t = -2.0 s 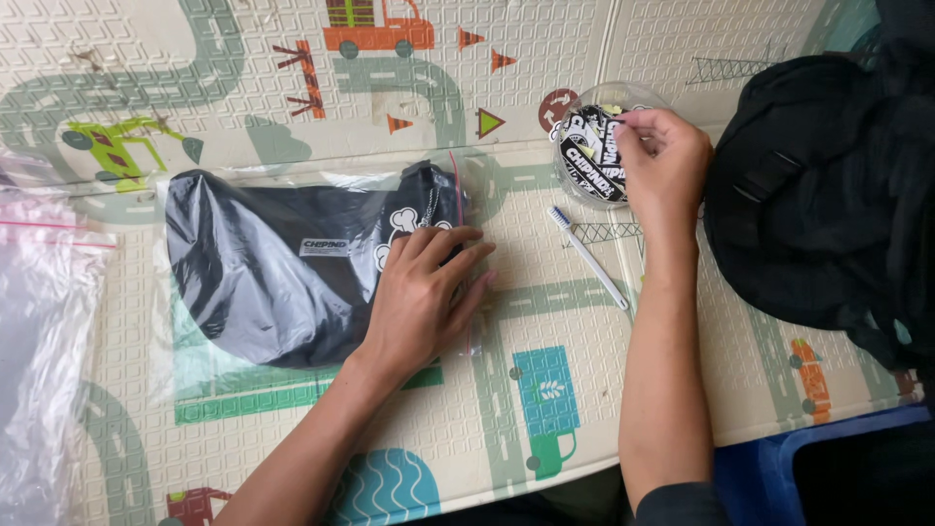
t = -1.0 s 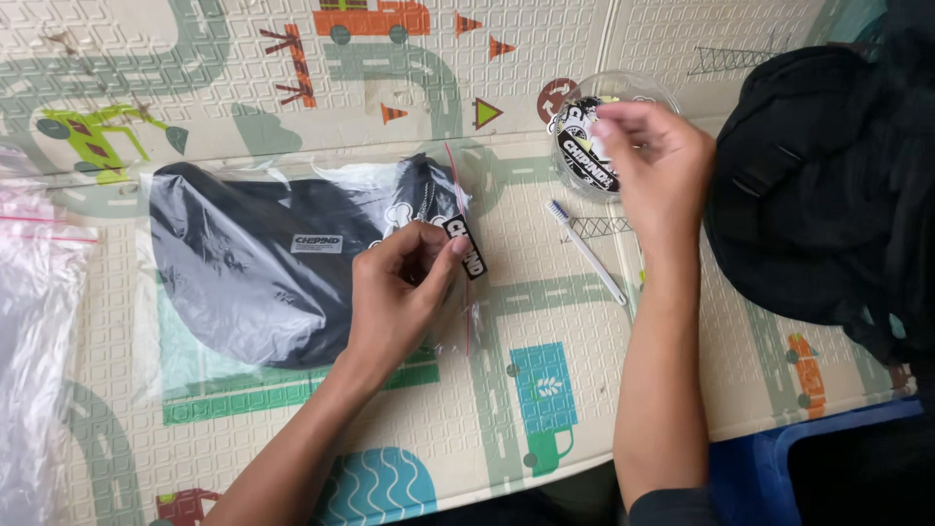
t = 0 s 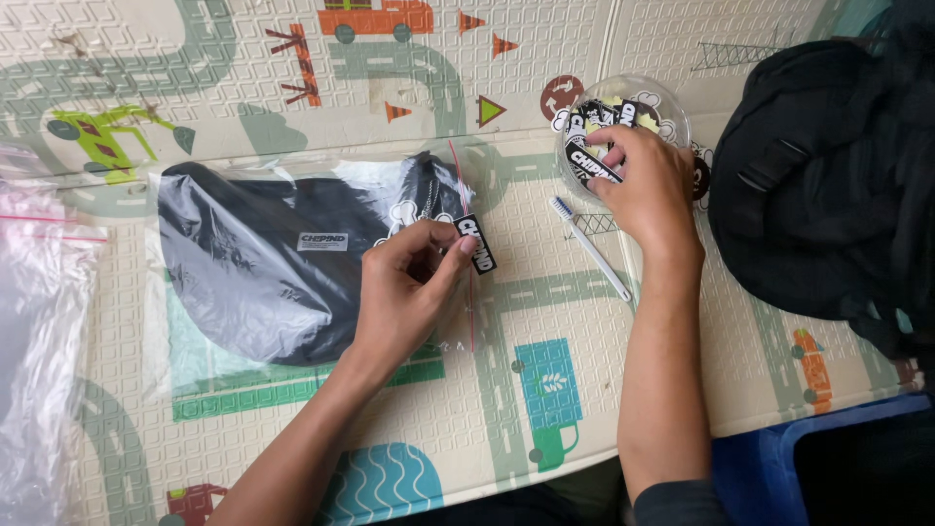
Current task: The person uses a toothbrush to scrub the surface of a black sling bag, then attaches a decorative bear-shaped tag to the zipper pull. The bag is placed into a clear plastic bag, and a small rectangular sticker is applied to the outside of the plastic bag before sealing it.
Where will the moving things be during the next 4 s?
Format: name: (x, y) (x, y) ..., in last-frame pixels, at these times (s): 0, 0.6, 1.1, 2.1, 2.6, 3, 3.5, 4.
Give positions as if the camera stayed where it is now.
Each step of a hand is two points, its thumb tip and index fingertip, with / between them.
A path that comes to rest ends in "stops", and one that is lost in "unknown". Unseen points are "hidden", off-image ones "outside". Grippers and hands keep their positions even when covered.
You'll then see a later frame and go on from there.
black rectangular logo sticker: (475, 244) (483, 245) (488, 245) (493, 245) (495, 242) (495, 241) (409, 229) (444, 184)
left hand: (470, 238)/(463, 250) (472, 243)/(463, 259) (473, 243)/(464, 254) (474, 243)/(465, 261) (472, 243)/(465, 260) (474, 243)/(465, 261) (443, 223)/(454, 241) (463, 249)/(449, 211)
right hand: (597, 187)/(591, 146) (651, 136)/(646, 91) (595, 155)/(596, 148) (616, 126)/(627, 97) (634, 122)/(640, 114) (628, 128)/(630, 124) (524, 194)/(524, 192) (513, 184)/(507, 167)

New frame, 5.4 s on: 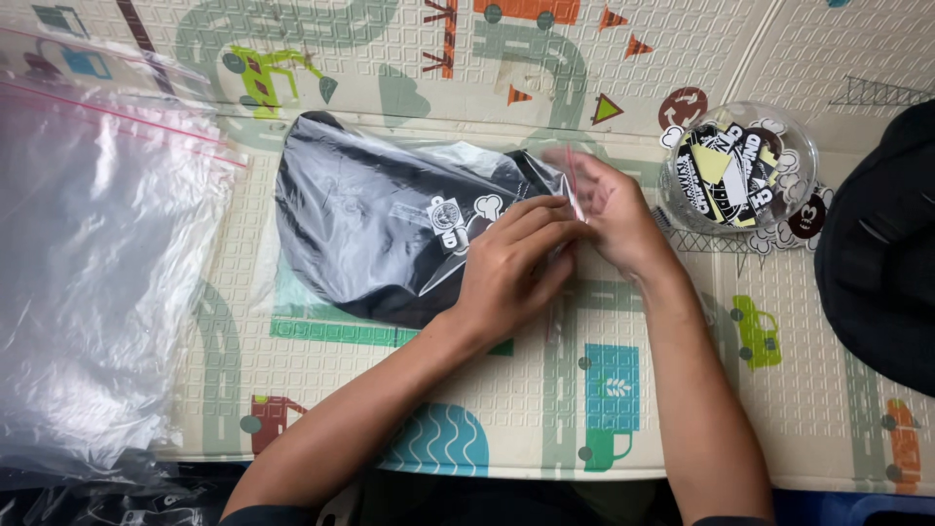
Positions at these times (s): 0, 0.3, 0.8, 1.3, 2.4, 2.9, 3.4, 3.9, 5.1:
left hand: (569, 243)/(584, 235) (578, 249)/(590, 242) (582, 283)/(589, 208) (564, 285)/(596, 203) (581, 284)/(571, 192) (573, 278)/(574, 243) (584, 290)/(584, 277) (584, 300)/(593, 281) (583, 300)/(593, 279)
right hand: (539, 218)/(551, 146) (555, 195)/(561, 184) (555, 203)/(567, 128) (550, 174)/(555, 162) (574, 158)/(576, 141) (551, 181)/(556, 178) (580, 200)/(583, 188) (591, 162)/(589, 166) (587, 184)/(585, 192)

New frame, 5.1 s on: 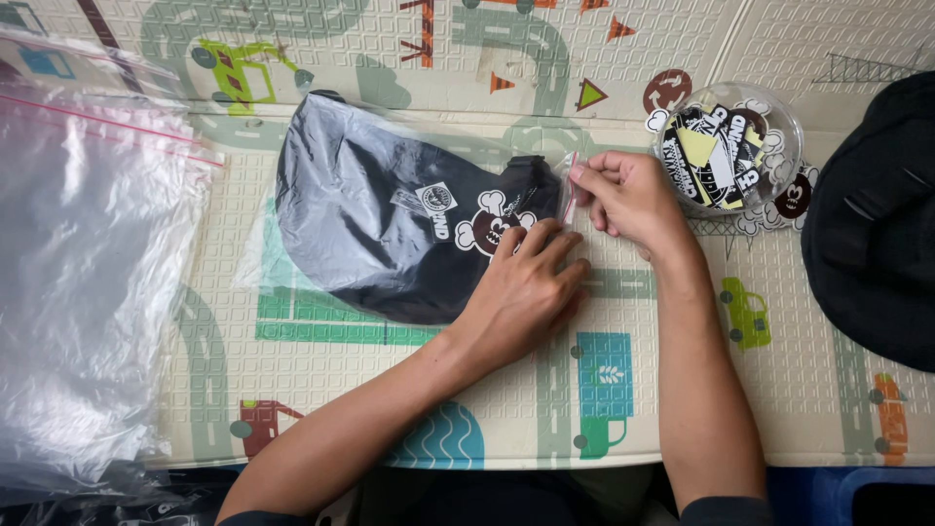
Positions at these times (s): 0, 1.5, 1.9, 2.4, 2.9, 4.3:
left hand: (574, 290)/(583, 269) (546, 249)/(555, 212) (545, 252)/(553, 207) (545, 253)/(549, 203) (546, 255)/(550, 206) (546, 247)/(548, 198)
right hand: (575, 172)/(572, 181) (570, 182)/(569, 188) (569, 176)/(565, 182) (571, 161)/(565, 165) (570, 174)/(566, 181) (565, 188)/(564, 198)

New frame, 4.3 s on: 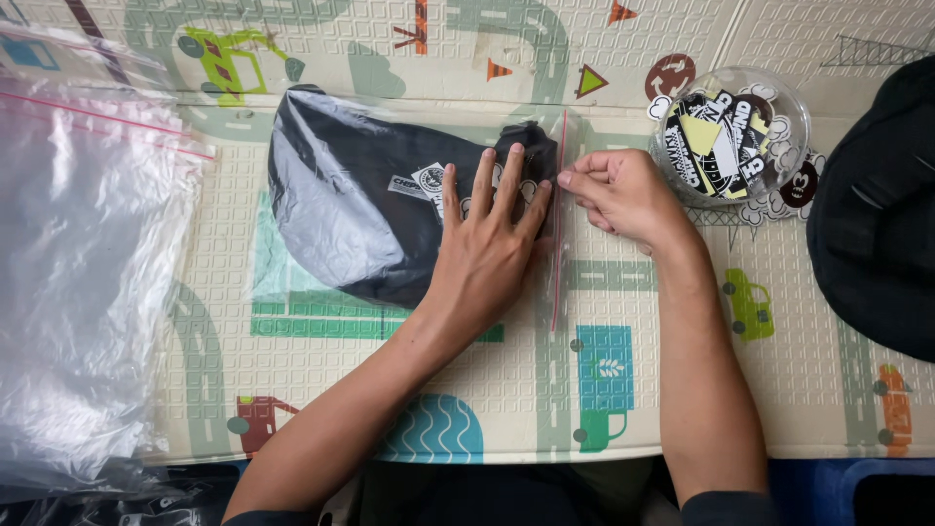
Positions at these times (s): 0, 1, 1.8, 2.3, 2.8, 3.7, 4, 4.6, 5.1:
left hand: (544, 239)/(546, 188) (552, 246)/(548, 194) (552, 247)/(548, 191) (555, 251)/(550, 189) (571, 286)/(550, 191) (558, 306)/(548, 188) (561, 299)/(547, 180) (532, 275)/(544, 184) (535, 263)/(543, 180)

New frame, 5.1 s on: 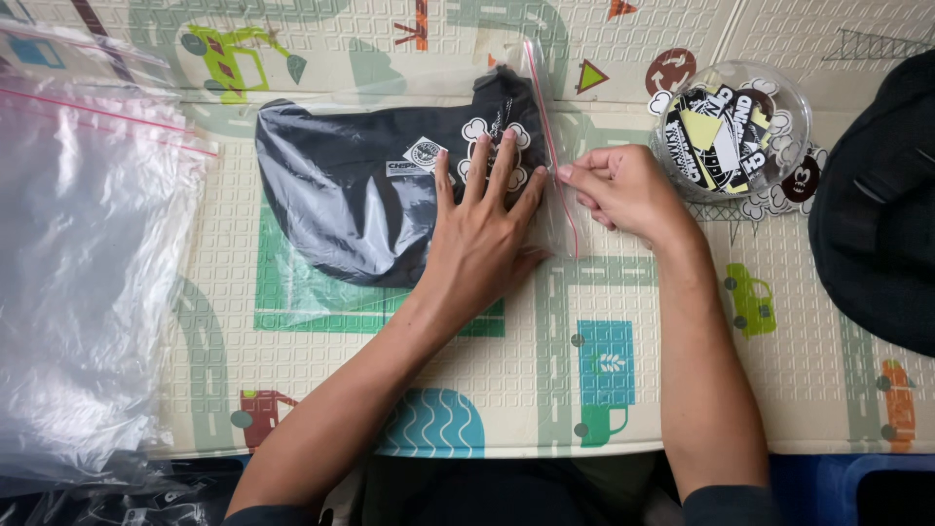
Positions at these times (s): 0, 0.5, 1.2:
right hand: (568, 173)/(565, 187) (561, 185)/(565, 192) (563, 193)/(568, 202)

